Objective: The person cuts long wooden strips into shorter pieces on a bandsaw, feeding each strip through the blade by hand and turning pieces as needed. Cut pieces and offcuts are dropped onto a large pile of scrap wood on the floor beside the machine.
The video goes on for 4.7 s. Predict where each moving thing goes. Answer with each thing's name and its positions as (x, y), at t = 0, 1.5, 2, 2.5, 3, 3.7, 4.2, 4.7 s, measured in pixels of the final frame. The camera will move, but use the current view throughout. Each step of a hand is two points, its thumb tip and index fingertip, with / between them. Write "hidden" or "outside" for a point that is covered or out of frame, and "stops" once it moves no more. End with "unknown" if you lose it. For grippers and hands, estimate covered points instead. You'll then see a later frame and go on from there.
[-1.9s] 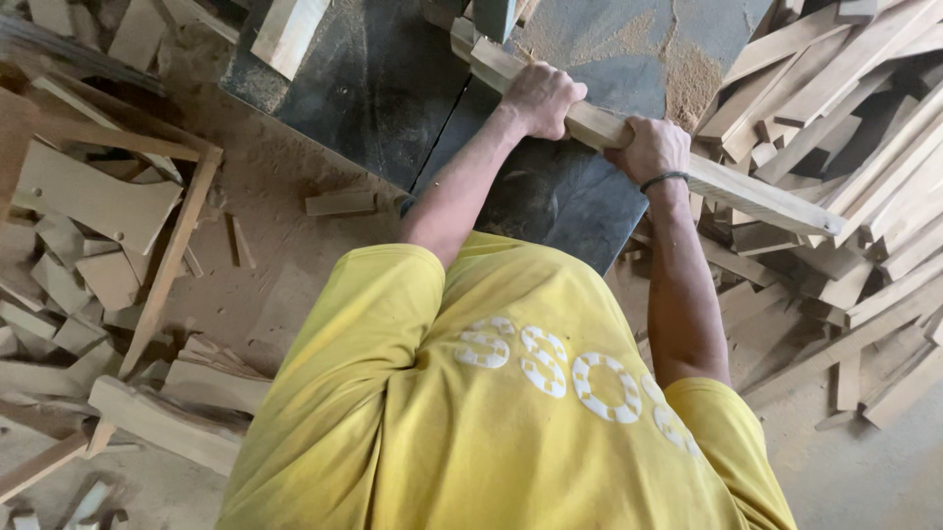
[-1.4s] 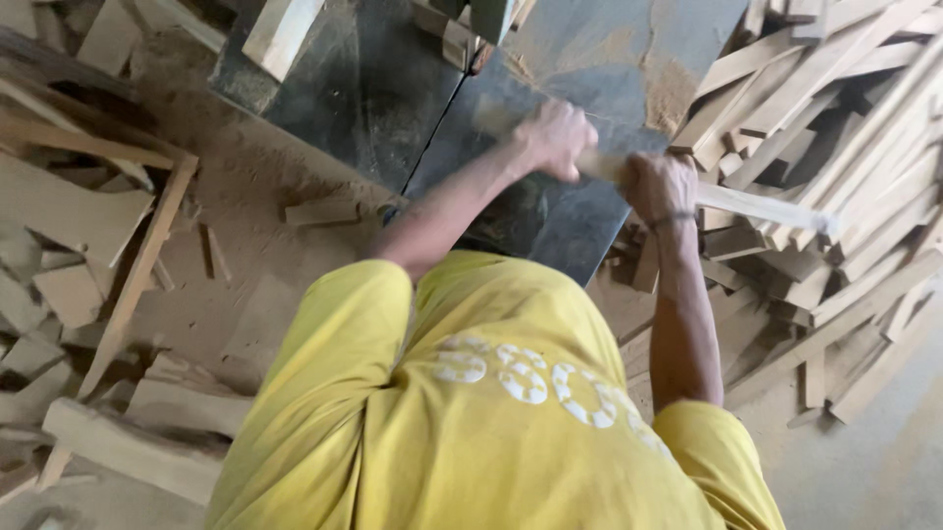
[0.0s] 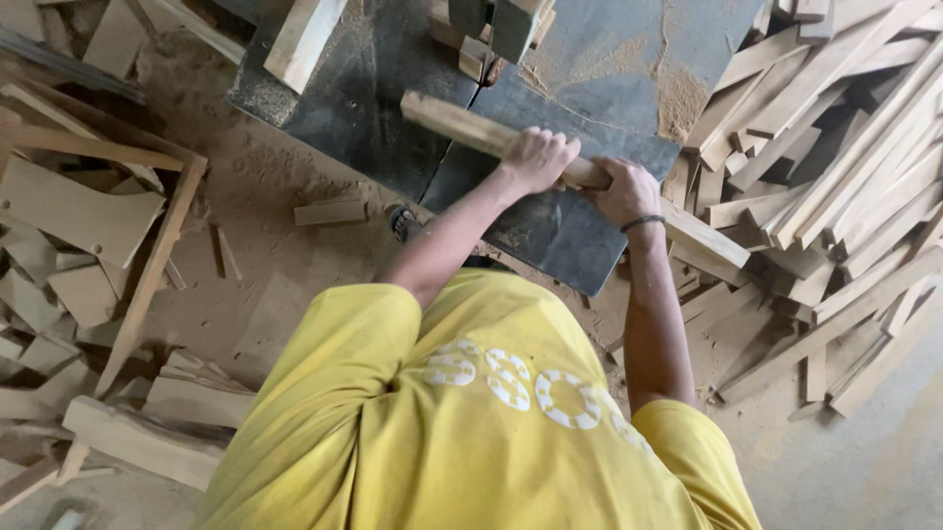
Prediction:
long curved wooden strip: (578, 172) (586, 140) (584, 139) (583, 141) (583, 140) (582, 137) (584, 129) (573, 138)
left hand: (568, 159)/(567, 149) (579, 123)/(570, 116) (578, 141)/(572, 117) (579, 134)/(571, 116) (577, 125)/(572, 115) (577, 133)/(571, 111) (577, 133)/(576, 106) (580, 143)/(573, 131)
right hand: (589, 191)/(594, 162) (596, 158)/(619, 141) (595, 162)/(619, 145) (594, 160)/(618, 144) (592, 159)/(615, 147) (593, 158)/(615, 143) (596, 150)/(618, 137) (613, 172)/(617, 174)

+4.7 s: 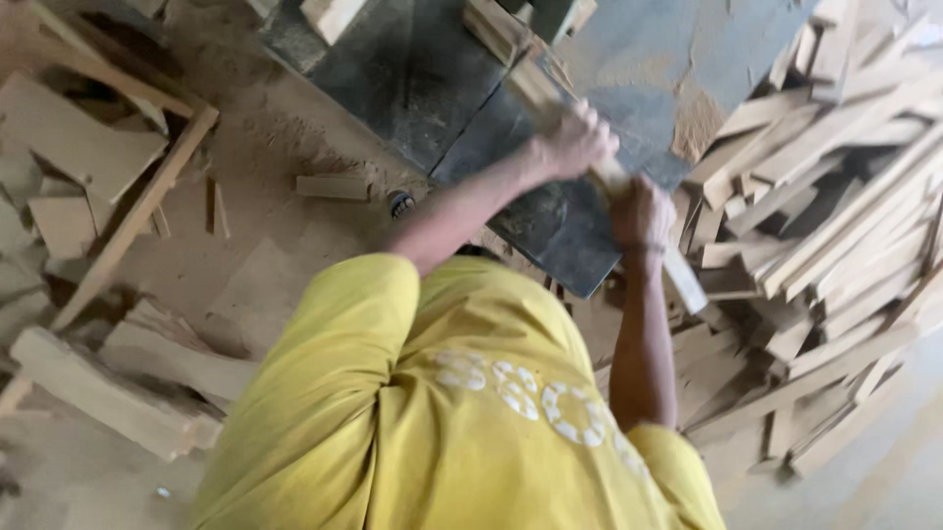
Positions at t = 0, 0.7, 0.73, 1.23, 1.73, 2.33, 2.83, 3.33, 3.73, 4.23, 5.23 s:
long curved wooden strip: (586, 150) (398, 282) (393, 279) (175, 426) (105, 381) stops
long curved wooden strip: (336, 15) (336, 15) (336, 15) (336, 15) (336, 15) (336, 15) outside (384, 32) (487, 260) (616, 208) (654, 151)
left hand: (595, 150)/(590, 137) (331, 324)/(316, 314) (317, 333)/(303, 326) (106, 493)/(118, 480) (198, 382)/(195, 378) (351, 113)/(316, 82) (366, 72)/(346, 54) (405, 243)/(402, 230) (462, 230)/(467, 220) (566, 177)/(575, 167) (599, 130)/(599, 117)
right hand: (622, 184)/(625, 187) (406, 277)/(410, 258) (398, 280)/(400, 262) (372, 309)/(370, 290) (366, 317)/(372, 304) (458, 331)/(467, 325) (438, 237)/(440, 226) (416, 148)/(434, 131) (507, 291)/(520, 275) (624, 226)/(632, 207) (625, 161)/(643, 142)

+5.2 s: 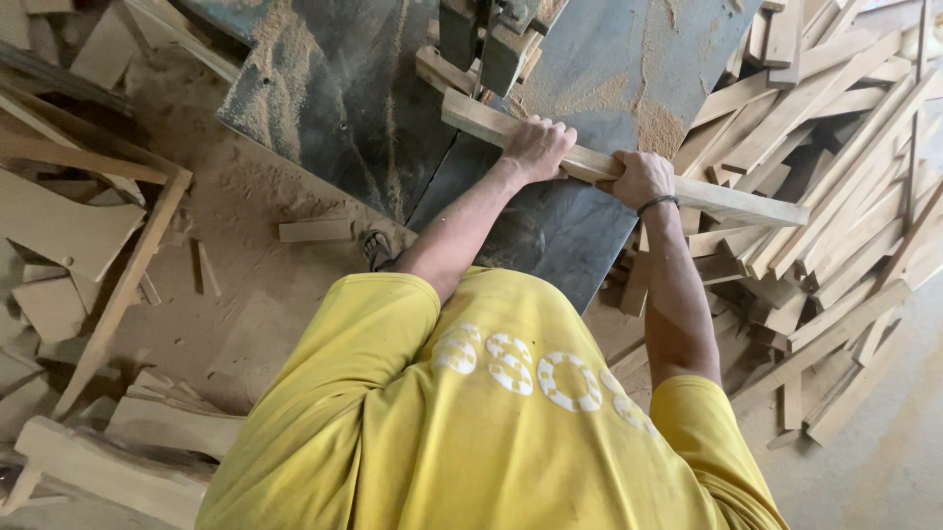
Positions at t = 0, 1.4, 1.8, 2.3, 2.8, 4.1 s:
long curved wooden strip: (622, 172) (625, 180) (618, 189) (621, 193) (626, 191) (632, 217)
left hand: (564, 156)/(562, 144) (562, 151)/(562, 145) (558, 166)/(556, 155) (560, 172)/(555, 154) (566, 168)/(561, 151) (555, 204)/(561, 192)
right hand: (595, 183)/(611, 161) (590, 188)/(609, 168) (585, 197)/(604, 180) (586, 200)/(605, 183) (588, 197)/(608, 180) (652, 210)/(686, 200)

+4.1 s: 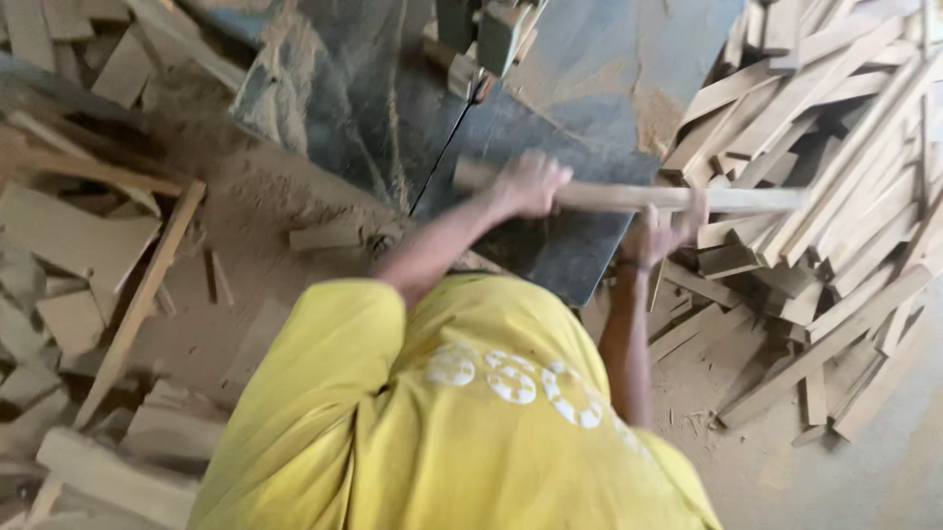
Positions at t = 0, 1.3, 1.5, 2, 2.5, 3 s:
long curved wooden strip: (631, 197) (562, 202) (562, 199) (571, 157) stops
left hand: (555, 190)/(560, 178) (524, 179)/(532, 172) (542, 178)/(552, 164) (551, 147)/(551, 139) (550, 135)/(552, 135) (549, 133)/(552, 135)
right hand: (650, 189)/(684, 178) (553, 214)/(566, 186) (560, 210)/(578, 199) (563, 172)/(587, 162) stops

